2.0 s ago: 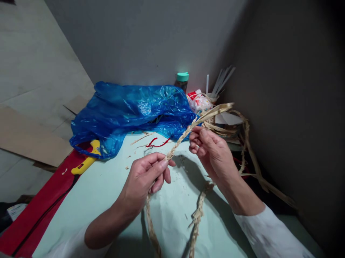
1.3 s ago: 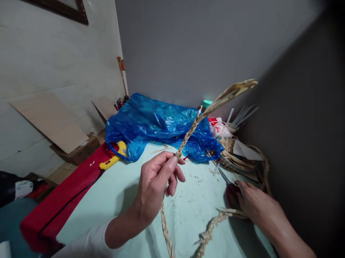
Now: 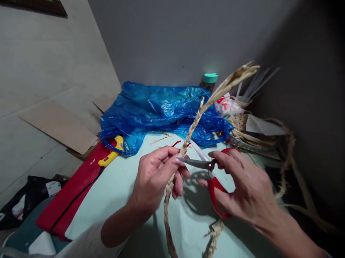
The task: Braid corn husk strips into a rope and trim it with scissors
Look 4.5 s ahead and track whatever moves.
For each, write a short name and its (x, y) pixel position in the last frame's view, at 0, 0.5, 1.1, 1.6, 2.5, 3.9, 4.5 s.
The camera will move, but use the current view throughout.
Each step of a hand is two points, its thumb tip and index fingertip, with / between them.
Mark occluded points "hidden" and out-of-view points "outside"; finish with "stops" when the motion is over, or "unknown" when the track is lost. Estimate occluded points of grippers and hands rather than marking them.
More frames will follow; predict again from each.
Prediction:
braided corn husk rope: (182, 153) (192, 158) (180, 190) (189, 163) (212, 192) (212, 187) (207, 178)
red-handled scissors: (212, 166) (224, 170) (230, 180) (267, 183) hidden hidden hidden
left hand: (183, 155)/(186, 162) (194, 164)/(198, 177) (193, 164)/(198, 185) (191, 163)/(193, 157) (216, 184)/(234, 204) (207, 193)/(213, 192) (208, 183)/(209, 185)
right hand: (204, 178)/(206, 157) (217, 181)/(214, 160) (219, 177)/(215, 165) (221, 167)/(223, 164) (248, 157)/(247, 152) (231, 166)/(233, 151) (232, 160)/(240, 146)

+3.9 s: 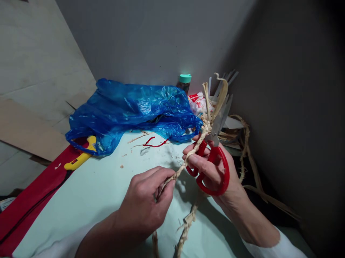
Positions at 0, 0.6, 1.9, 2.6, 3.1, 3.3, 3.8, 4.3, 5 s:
braided corn husk rope: (176, 176) (172, 168) (148, 160) (151, 157) (153, 153) (153, 153) (152, 153) (153, 152) (172, 173)
red-handled scissors: (213, 145) (214, 143) (183, 164) (183, 164) (197, 160) (192, 160) (188, 161) (180, 166) (204, 148)
left hand: (173, 182)/(178, 181) (172, 172)/(174, 175) (155, 160)/(154, 153) (159, 158)/(154, 154) (154, 154)/(158, 151) (154, 154)/(158, 151) (153, 153)/(158, 151) (157, 155)/(158, 155) (175, 170)/(179, 184)
right hand: (189, 154)/(194, 141) (192, 149)/(200, 137) (184, 170)/(180, 151) (187, 166)/(183, 155) (190, 159)/(189, 153) (189, 162)/(186, 158) (183, 164)/(182, 157) (176, 167)/(175, 163) (184, 152)/(191, 147)

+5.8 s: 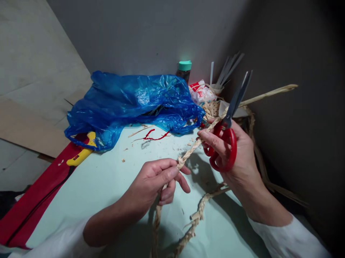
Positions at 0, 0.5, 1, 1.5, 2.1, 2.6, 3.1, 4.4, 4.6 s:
braided corn husk rope: (180, 164) (155, 141) (155, 141) (150, 140) (149, 143) (148, 140) (150, 146) (152, 152) (152, 151)
red-handled scissors: (226, 128) (189, 150) (185, 152) (185, 153) (188, 154) (192, 151) (192, 154) (184, 160) (184, 161)
left hand: (181, 167)/(189, 174) (157, 144)/(166, 149) (158, 148)/(168, 155) (152, 145)/(158, 140) (151, 145)/(157, 147) (148, 144)/(154, 143) (151, 147)/(155, 153) (155, 155)/(160, 159) (156, 155)/(159, 159)
right hand: (201, 133)/(209, 124) (182, 157)/(185, 140) (188, 158)/(183, 138) (192, 157)/(184, 137) (193, 160)/(183, 142) (197, 157)/(187, 140) (197, 158)/(185, 142) (191, 165)/(182, 152) (191, 165)/(180, 155)

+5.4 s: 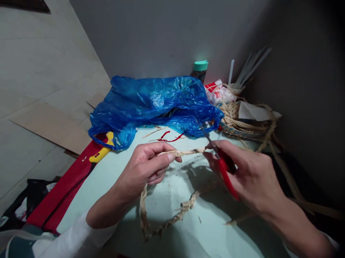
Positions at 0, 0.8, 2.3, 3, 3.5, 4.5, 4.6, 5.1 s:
braided corn husk rope: (178, 154) (189, 162) (188, 167) (194, 168) (191, 161) (195, 170) (193, 169) (192, 164)
red-handled scissors: (221, 162) (236, 148) (251, 144) (256, 144) (278, 135) (275, 139) (274, 138) (282, 132)
left hand: (178, 153)/(181, 161) (190, 165)/(193, 174) (187, 170)/(193, 180) (189, 171)/(196, 181) (186, 164)/(192, 161) (191, 171)/(184, 186) (191, 170)/(187, 186) (194, 164)/(198, 172)
right hand: (211, 159)/(209, 157) (207, 156)/(214, 144) (211, 153)/(226, 127) (215, 150)/(230, 126) (233, 139)/(249, 118) (231, 138)/(246, 119) (229, 138)/(246, 120) (239, 133)/(255, 119)

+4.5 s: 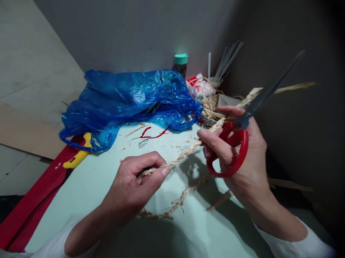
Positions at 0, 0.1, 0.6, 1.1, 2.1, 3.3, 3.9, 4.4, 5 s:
braided corn husk rope: (171, 164) (170, 164) (169, 158) (154, 150) (148, 160) (159, 150) (169, 159) (170, 158) (171, 165)
red-handled scissors: (240, 126) (240, 125) (247, 120) (216, 135) (184, 161) (217, 141) (222, 141) (223, 139) (220, 141)
left hand: (168, 166)/(161, 181) (168, 165)/(165, 181) (169, 159)/(177, 166) (155, 150)/(163, 161) (152, 160)/(160, 170) (151, 152)/(164, 161) (164, 164)/(171, 175) (169, 164)/(175, 174) (170, 165)/(179, 176)
right hand: (203, 129)/(218, 109) (201, 129)/(218, 110) (211, 123)/(226, 109) (194, 141)/(201, 122) (183, 170)/(175, 148) (189, 142)/(194, 140) (188, 146)/(197, 135) (184, 154)/(189, 130) (182, 152)/(197, 141)

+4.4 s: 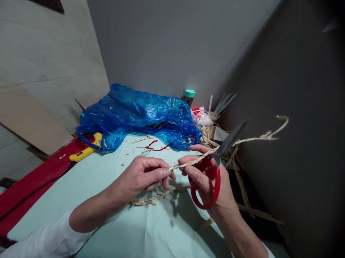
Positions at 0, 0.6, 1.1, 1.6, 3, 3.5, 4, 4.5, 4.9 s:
braided corn husk rope: (174, 168) (173, 173) (170, 168) (172, 168) (167, 165) (168, 166) (168, 172) (157, 146) (151, 145)
red-handled scissors: (214, 161) (212, 162) (216, 159) (219, 154) (259, 156) (206, 161) (217, 157) (202, 161) (190, 173)
left hand: (172, 171)/(174, 182) (174, 172)/(178, 183) (169, 167)/(172, 178) (171, 168)/(172, 180) (164, 163)/(164, 176) (168, 164)/(168, 177) (176, 177)/(178, 181) (154, 147)/(161, 153) (152, 147)/(157, 151)
right hand: (185, 166)/(191, 150) (183, 164)/(195, 159) (194, 158)/(203, 151) (194, 154)/(201, 150) (235, 140)/(250, 143) (185, 163)/(190, 150) (200, 152)/(204, 150) (193, 153)/(184, 159) (175, 184)/(179, 169)

